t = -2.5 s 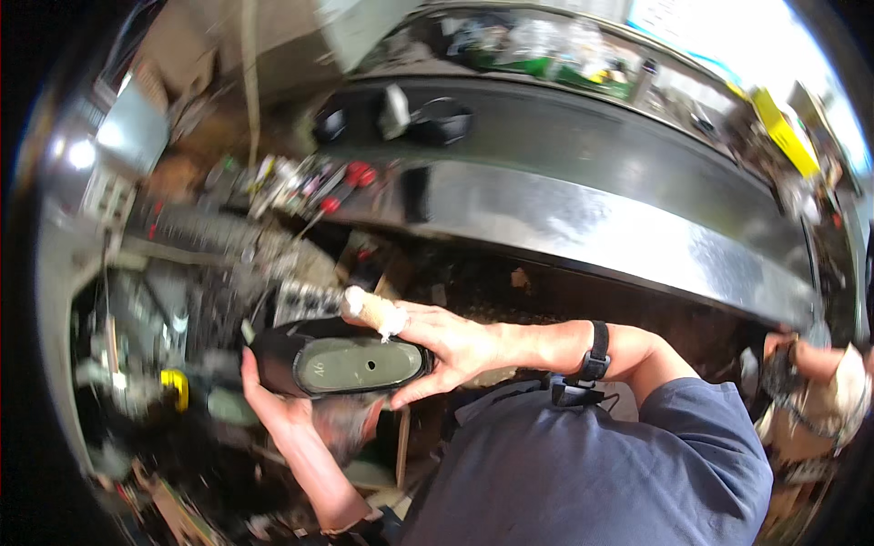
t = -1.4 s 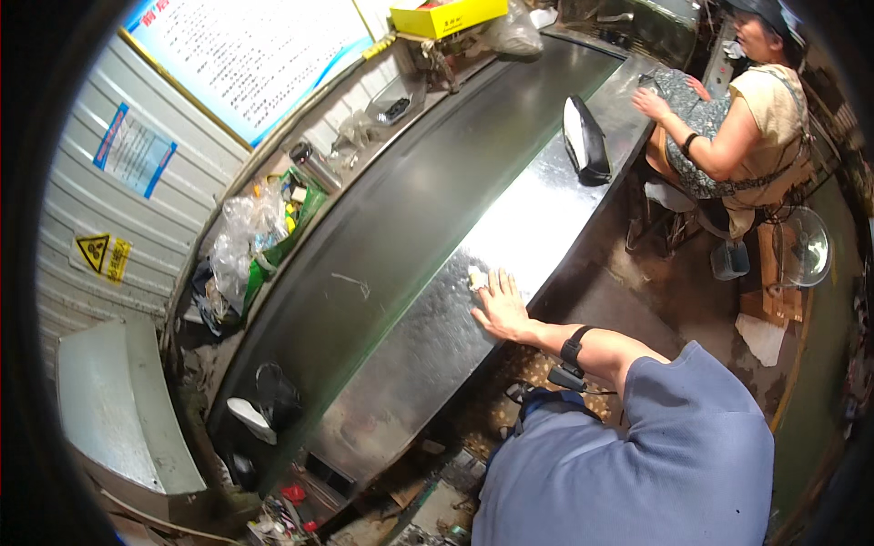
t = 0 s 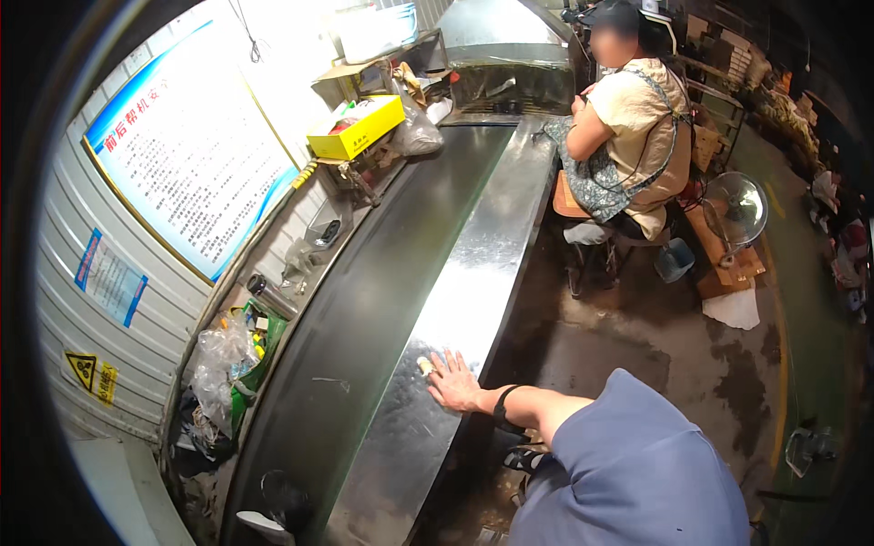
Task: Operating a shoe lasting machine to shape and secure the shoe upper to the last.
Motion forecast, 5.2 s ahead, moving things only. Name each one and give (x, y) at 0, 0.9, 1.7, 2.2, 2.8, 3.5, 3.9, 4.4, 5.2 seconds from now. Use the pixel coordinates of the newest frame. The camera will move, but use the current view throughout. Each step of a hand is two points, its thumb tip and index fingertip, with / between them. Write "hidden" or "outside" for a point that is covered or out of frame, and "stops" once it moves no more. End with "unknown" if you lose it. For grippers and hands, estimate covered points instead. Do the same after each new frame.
black shoe on last with white insole: hidden (438, 505) (415, 223) stops
black leather shoe upper: (285, 497) (285, 497) (285, 497) (301, 472) (397, 446) (416, 393) (420, 378) (399, 412) (417, 467)
green shoe last with white insole: (265, 527) (265, 527) (265, 527) (265, 527) (281, 508) (310, 475) (375, 457) (334, 470) (429, 470)
left hand: (421, 497)/(416, 490) (421, 510)/(435, 499) outside (315, 486)/(275, 474) (286, 489)/(255, 489) (332, 501)/(316, 484) (454, 468)/(449, 455) (383, 425)/(361, 433) (344, 459)/(360, 459)
right hand: (430, 389)/(430, 368) (418, 457)/(402, 445) (395, 507)/(365, 498) (449, 444)/(445, 412) (407, 436)/(423, 420) (444, 390)/(441, 385) (464, 378)/(449, 383) (449, 397)/(442, 408) (476, 486)/(462, 487)

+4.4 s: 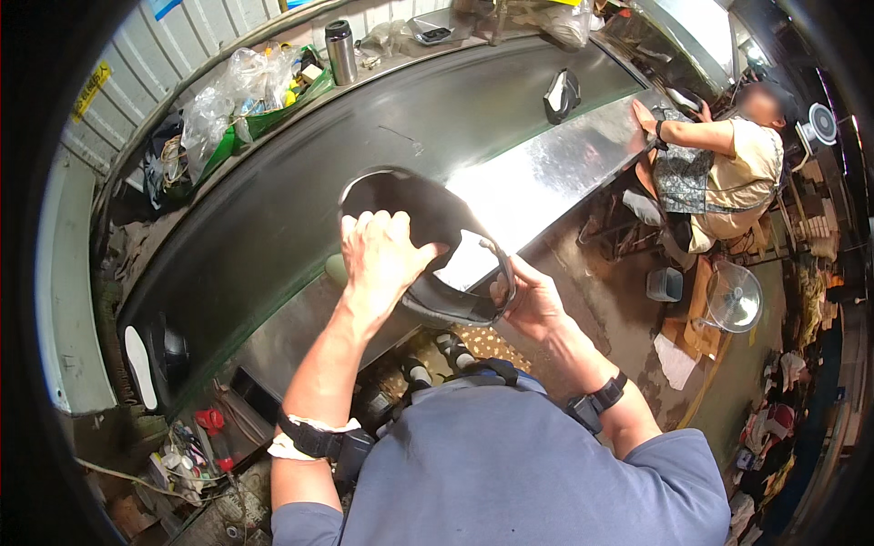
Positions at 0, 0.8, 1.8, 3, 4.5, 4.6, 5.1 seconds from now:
black leather shoe upper: (426, 239) (389, 305) (413, 313) outside outside stops
green shoe last with white insole: (337, 270) (437, 318) (454, 325) outside outside stops
left hand: (433, 244)/(401, 240) (334, 261)/(347, 269) (376, 270)/(352, 282) outside outside outside outside
right hand: (517, 255)/(504, 262) (466, 359)/(456, 354) (468, 349)/(451, 305) outside outside stops

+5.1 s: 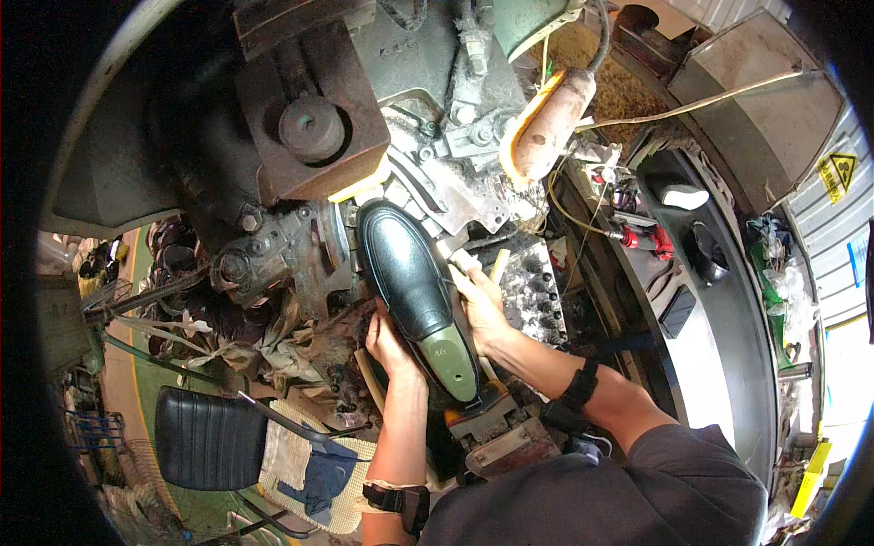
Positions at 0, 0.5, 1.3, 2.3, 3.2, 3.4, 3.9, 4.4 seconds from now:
green shoe last with white insole: (448, 362) (451, 357) (450, 355) (447, 356) (444, 355) (435, 337) (444, 328) hidden
left hand: (378, 300)/(394, 293) (373, 299)/(390, 288) (373, 296)/(394, 288) (368, 299)/(394, 290) (449, 338)/(393, 308) (465, 330)/(380, 305) (469, 329)/(386, 312) (419, 298)/(362, 271)
right hand: (453, 268)/(449, 253) (457, 265)/(444, 259) (454, 271)/(454, 257) (464, 265)/(437, 272) (535, 297)/(534, 286) (536, 291)/(555, 279) (604, 319)/(608, 311) (668, 427)/(673, 421)

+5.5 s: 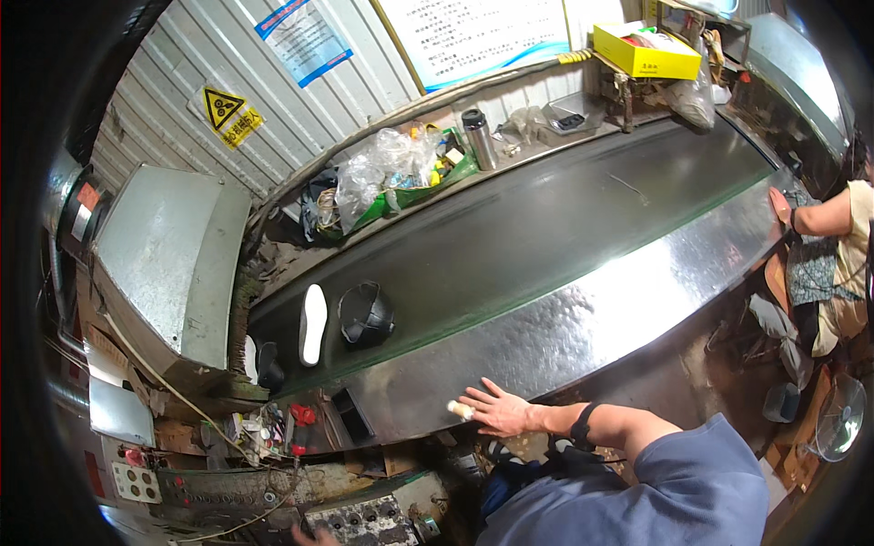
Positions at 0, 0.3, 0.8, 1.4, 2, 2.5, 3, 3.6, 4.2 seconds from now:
black leather shoe upper: (365, 314) (365, 314) (472, 334) (511, 335) (530, 323) (519, 352) (482, 372) (502, 394) (468, 441)
green shoe last with white insole: (313, 325) (313, 325) hidden hidden (416, 339) (487, 365) (511, 399) (539, 416) (514, 479)
left hand: (316, 526)/(296, 527) (380, 384)/(353, 359) (456, 320)/(455, 314) (333, 341)/(313, 341) (424, 372)/(423, 345) (452, 343)/(482, 336) (452, 328)/(447, 329) (485, 353)/(462, 357) (417, 404)/(410, 416)
right hand: (482, 429)/(464, 409) (511, 416)/(491, 393) (529, 350)/(550, 342) (545, 358)/(554, 349) (567, 337)/(559, 333) (557, 375)/(567, 377) (511, 429)/(525, 388) (540, 438)/(543, 397) (480, 419)/(490, 400)

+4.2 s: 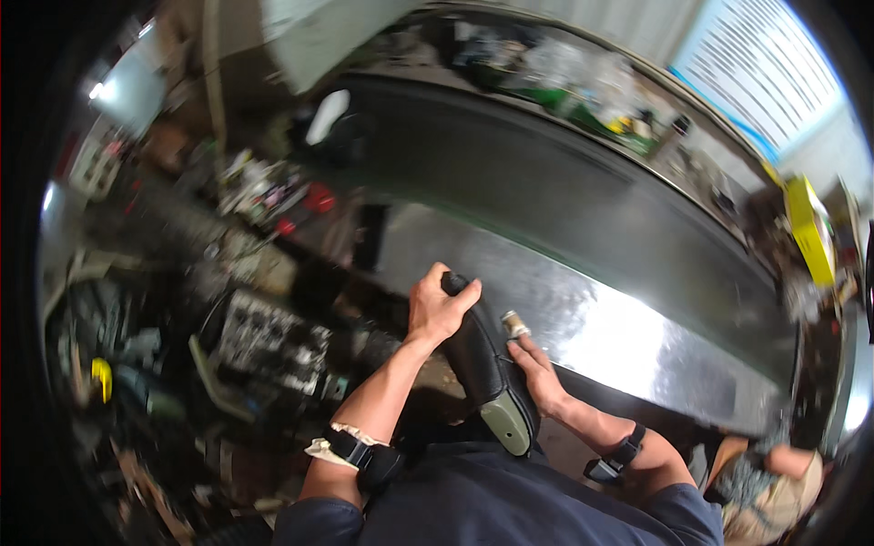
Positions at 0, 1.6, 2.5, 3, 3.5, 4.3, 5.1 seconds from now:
black leather shoe upper: (481, 352) (163, 388) (176, 385) (176, 377) (176, 377) (192, 461) (656, 346)
green shoe last with white insole: (505, 422) (177, 424) (186, 425) (201, 417) (201, 417) (197, 488) (647, 349)
left hand: (478, 283)/(456, 286) (166, 422)/(171, 418) (175, 415)/(178, 403) (245, 421)/(247, 418) (273, 446)/(255, 432) (139, 476)/(142, 462) (425, 359)/(425, 339)
right hand: (513, 344)/(520, 331) (175, 375)/(184, 361) (177, 372)/(191, 349) (251, 313)/(266, 276) (272, 299)/(278, 286) (224, 502)/(173, 465) (687, 364)/(679, 360)

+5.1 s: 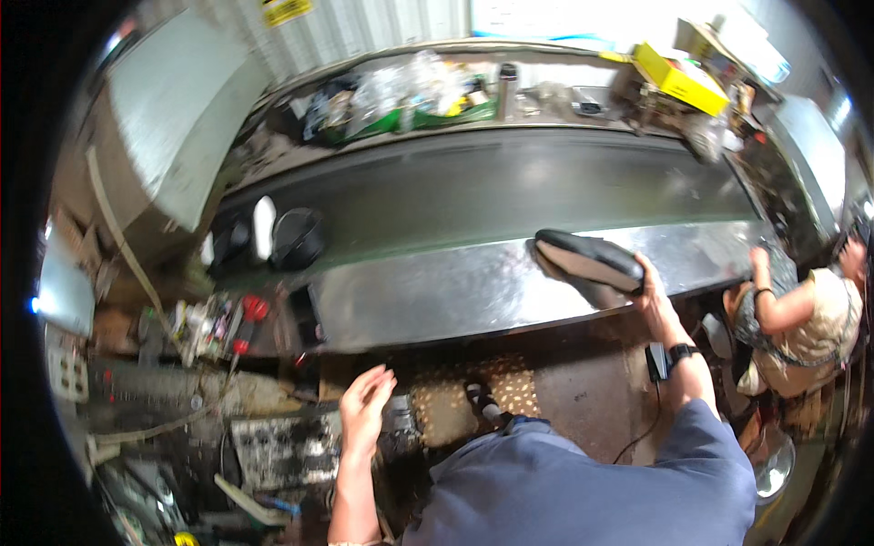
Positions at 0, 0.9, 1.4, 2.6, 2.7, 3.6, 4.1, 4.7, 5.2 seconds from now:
black leather shoe upper: hidden hidden hidden hidden (287, 461) (638, 195) (646, 187) stops
green shoe last with white insole: hidden hidden hidden hidden (294, 446) (577, 243) (647, 183) stops
black leather shoe upper: (296, 238) (296, 238) (296, 238) (296, 238) (296, 238) (296, 238) (296, 238) (456, 290) (483, 299)
green shoe last with white insole: (264, 228) (264, 228) (264, 228) (264, 228) (264, 228) (264, 228) (264, 228) (264, 228) (332, 229)
left hand: (386, 385)/(381, 370) (265, 431)/(259, 426) (262, 451)/(259, 445) (259, 514)/(260, 503) (286, 501)/(296, 488) (367, 397)/(370, 395) (410, 295)/(398, 259) (371, 219)/(367, 197) (325, 255)/(321, 227)
right hand: (634, 256)/(628, 258) (707, 324)/(527, 158) outside/(154, 238) (399, 402)/(396, 373) (350, 381)/(355, 356) (627, 212)/(641, 198) (413, 309)/(412, 305) (488, 283)/(499, 279) (519, 318)/(513, 312)

